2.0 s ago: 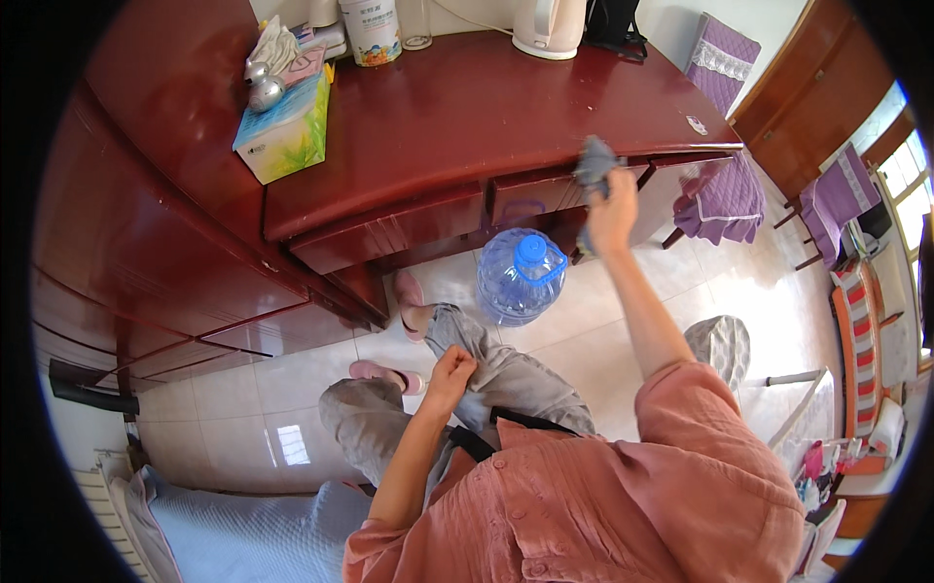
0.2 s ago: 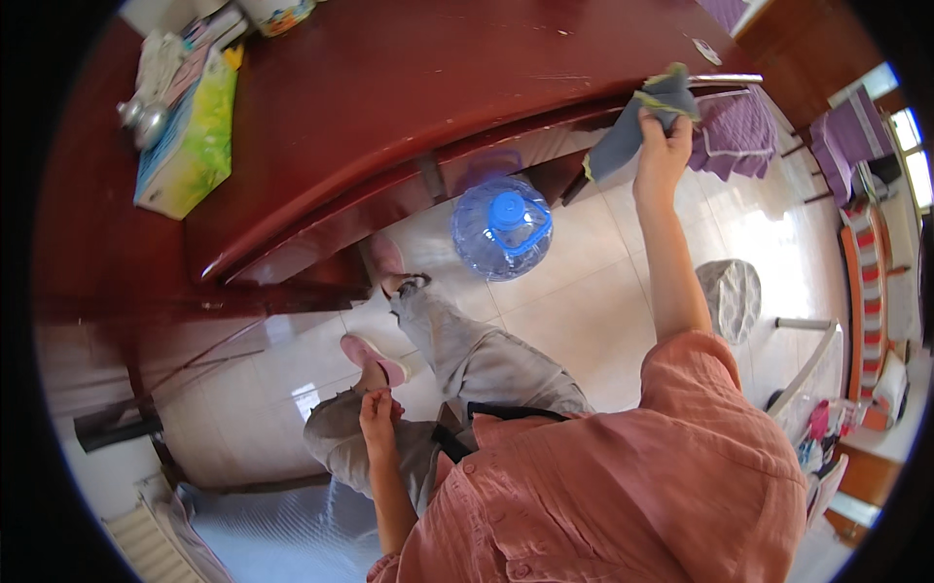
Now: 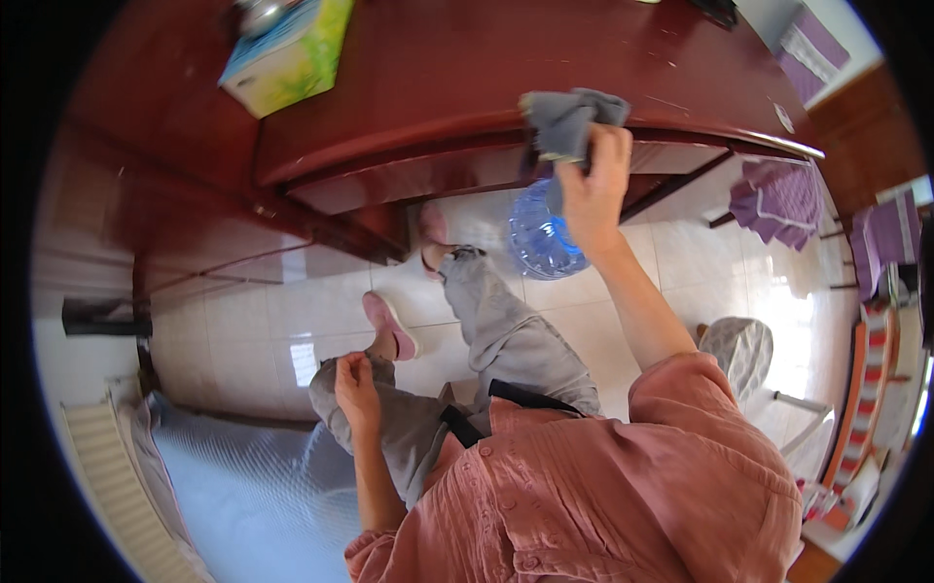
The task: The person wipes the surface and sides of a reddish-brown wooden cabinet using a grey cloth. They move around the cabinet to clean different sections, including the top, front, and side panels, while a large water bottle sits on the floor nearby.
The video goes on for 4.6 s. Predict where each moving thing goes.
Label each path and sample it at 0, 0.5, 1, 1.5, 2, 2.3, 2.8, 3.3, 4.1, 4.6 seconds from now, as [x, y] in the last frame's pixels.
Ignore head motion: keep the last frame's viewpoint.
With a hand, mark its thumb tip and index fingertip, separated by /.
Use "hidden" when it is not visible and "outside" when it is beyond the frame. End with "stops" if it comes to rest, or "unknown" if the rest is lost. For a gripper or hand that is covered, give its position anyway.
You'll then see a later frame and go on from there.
grey and yellow cleaning cloth: [571, 125] [418, 132] [416, 194] [395, 197] [355, 286] [337, 351] [141, 227] [96, 191] [126, 202] [128, 151]
left hand: [363, 361]/[362, 359] [334, 372]/[327, 369] [320, 384]/[314, 379] [299, 506]/[287, 510] [296, 510]/[284, 512] [297, 510]/[284, 513] [296, 506]/[282, 509] stops
right hand: [570, 154]/[583, 125] [405, 102]/[412, 85] [442, 204]/[414, 205] [423, 202]/[390, 199] [371, 272]/[352, 277] [332, 334]/[316, 329] [172, 224]/[144, 237] [119, 177]/[97, 200] [141, 174]/[119, 194] [163, 116]/[105, 134]

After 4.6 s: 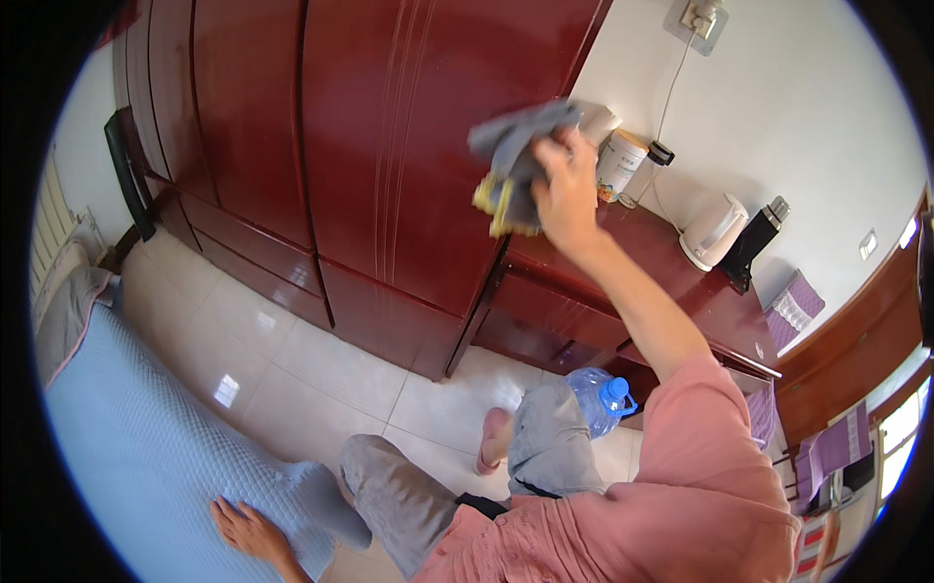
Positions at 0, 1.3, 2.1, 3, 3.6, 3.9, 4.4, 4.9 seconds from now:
grey and yellow cleaning cloth: [517, 157] [531, 99] [530, 263] [661, 436] [658, 418] [631, 402] [637, 449] [633, 460]
left hand: [237, 506]/[216, 500] [236, 510]/[214, 503] [230, 508]/[210, 500] [335, 443]/[327, 422] [606, 351]/[611, 345] [621, 400]/[623, 380] [599, 422]/[594, 416] [602, 418]/[589, 411]
right hand: [548, 174]/[540, 139] [536, 34]/outside [556, 257]/[537, 242] [684, 432]/[672, 424] [680, 421]/[668, 411] [649, 409]/[640, 402] [651, 458]/[648, 451] [642, 469]/[641, 463]

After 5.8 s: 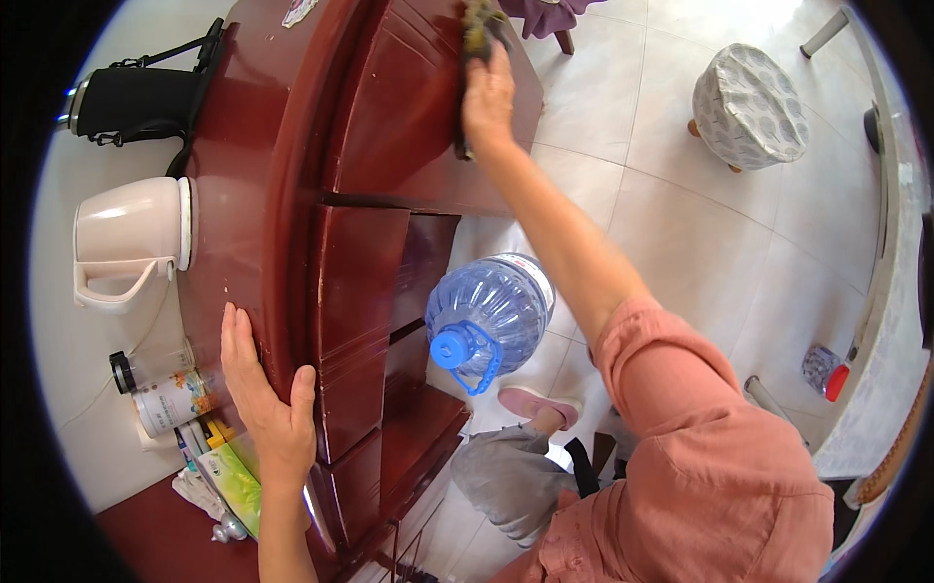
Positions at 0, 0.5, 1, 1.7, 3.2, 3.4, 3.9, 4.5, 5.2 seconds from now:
grey and yellow cleaning cloth: [477, 44] [441, 36] [398, 128] [518, 184] [496, 237] [479, 241] [484, 268] [435, 426] [393, 255]
left hand: [302, 370]/[241, 315] [296, 383]/[235, 324] [292, 374]/[232, 323] [279, 410]/[200, 378] [263, 413]/[201, 380] [282, 387]/[223, 344] [299, 361]/[244, 313] [421, 443]/[417, 423] [355, 280]/[363, 262]
right hand: [465, 76]/[480, 51] [442, 10]/outside [415, 182]/[414, 136] [520, 163]/[519, 157] [507, 216]/[496, 219] [494, 215]/[483, 217] [499, 248]/[476, 222] [530, 405]/[514, 391] [562, 386]/[546, 386]

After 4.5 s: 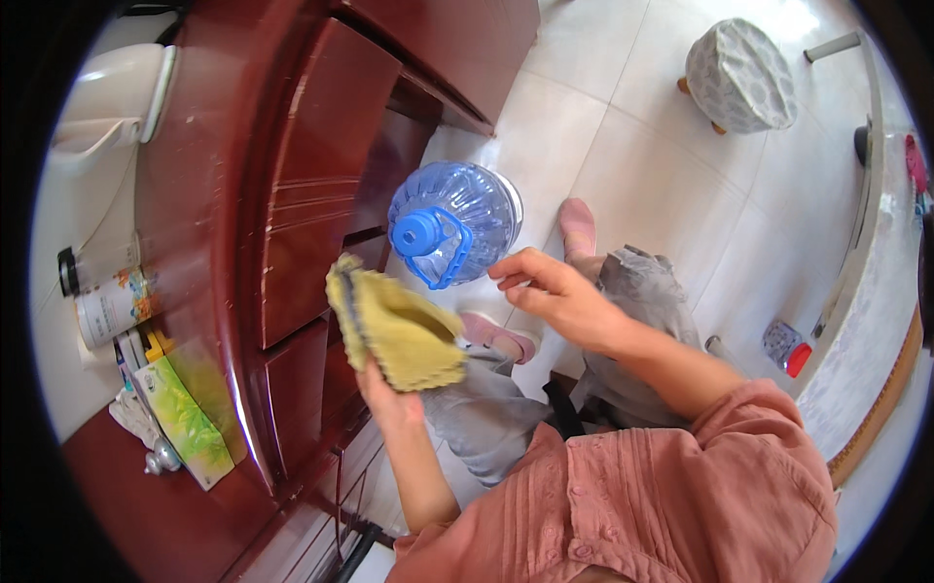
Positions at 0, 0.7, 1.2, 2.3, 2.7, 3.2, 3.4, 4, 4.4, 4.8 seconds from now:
grey and yellow cleaning cloth: [391, 326] [369, 142] [424, 155] [378, 107] [421, 126] [405, 161] [401, 168] [406, 160] [461, 150] [318, 154]
large blue plastic water bottle: [454, 222] [454, 222] [454, 222] [454, 222] [454, 222] [454, 222] [454, 222] [455, 229] [492, 232] [489, 231]
left hand: [374, 344]/[372, 323] [324, 164]/[336, 147] [400, 152]/[405, 156] [375, 136]/[378, 98] [413, 147]/[423, 133] [391, 188]/[401, 179] [386, 199]/[397, 187] [395, 193]/[404, 177] [433, 160]/[447, 137] [301, 164]/[280, 165]
right hand: [509, 291]/[491, 276] [548, 272]/[529, 271] [541, 267]/[522, 269] [540, 270]/[521, 270] [536, 277]/[519, 274] [553, 271]/[536, 268] [558, 261]/[540, 259] [423, 187]/[421, 185] [512, 201]/[506, 177] [512, 206]/[506, 178]

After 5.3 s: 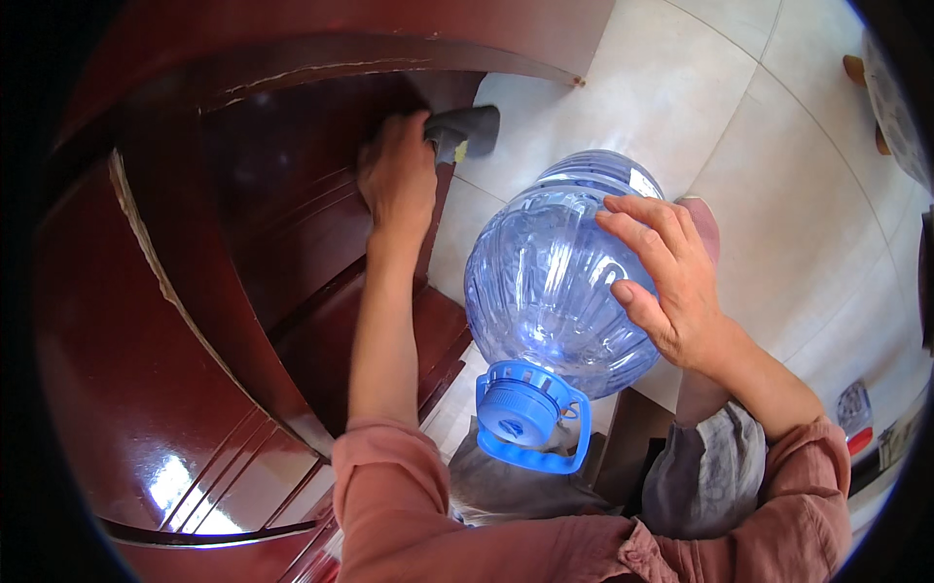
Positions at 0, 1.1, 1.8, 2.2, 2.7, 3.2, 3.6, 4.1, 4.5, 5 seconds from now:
grey and yellow cleaning cloth: [457, 133] [436, 231] [428, 311] [352, 189] [443, 126] [327, 246] [403, 166] [440, 138] [430, 220] [452, 387]
large blue plastic water bottle: [565, 283] [566, 286] [564, 284] [562, 284] [568, 283] [567, 278] [571, 273] [582, 260] [587, 246] [600, 225]
left hand: [430, 139]/[418, 116] [399, 211]/[416, 208] [374, 324]/[392, 294] [284, 272]/[294, 230] [452, 102]/[459, 105] [259, 316]/[254, 274] [367, 215]/[381, 198] [398, 169]/[407, 161] [402, 241]/[406, 232] [427, 407]/[420, 369]
right hand: [613, 288]/[608, 220] [619, 280]/[612, 216] [619, 275]/[610, 213] [620, 275]/[611, 212] [626, 274]/[613, 212] [624, 262]/[614, 201] [630, 259]/[619, 200] [648, 230]/[634, 179] [646, 199]/[626, 155] [678, 232]/[666, 182]

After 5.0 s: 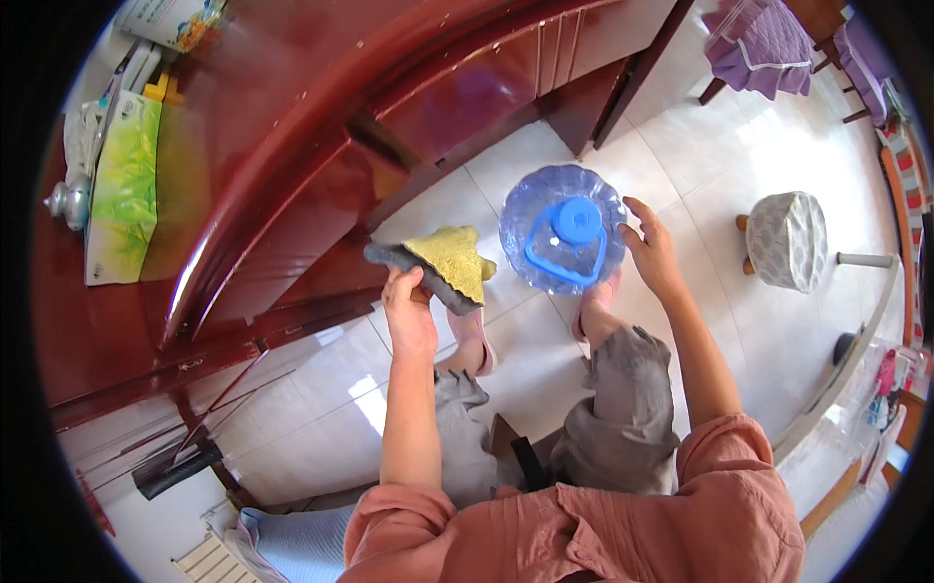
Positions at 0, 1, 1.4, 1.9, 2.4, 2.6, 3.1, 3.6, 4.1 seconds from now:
grey and yellow cleaning cloth: [441, 265] [398, 182] [433, 229] [479, 357] [442, 234] [436, 215] [346, 232] [344, 225] [356, 173]
left hand: [411, 271]/[415, 243] [334, 166]/[343, 151] [404, 230]/[402, 219] [470, 412]/[450, 381] [426, 410]/[412, 389] [411, 450]/[406, 428] [416, 461]/[422, 445] [418, 468]/[424, 454] [410, 471]/[418, 459]
right hand: [625, 225]/[624, 205] [541, 380]/[532, 367] [512, 366]/[504, 354] [493, 340]/[482, 341] [440, 209]/[439, 208] [437, 189]/[433, 187] [319, 201]/[300, 190] [309, 203]/[299, 193] [355, 189]/[337, 192]

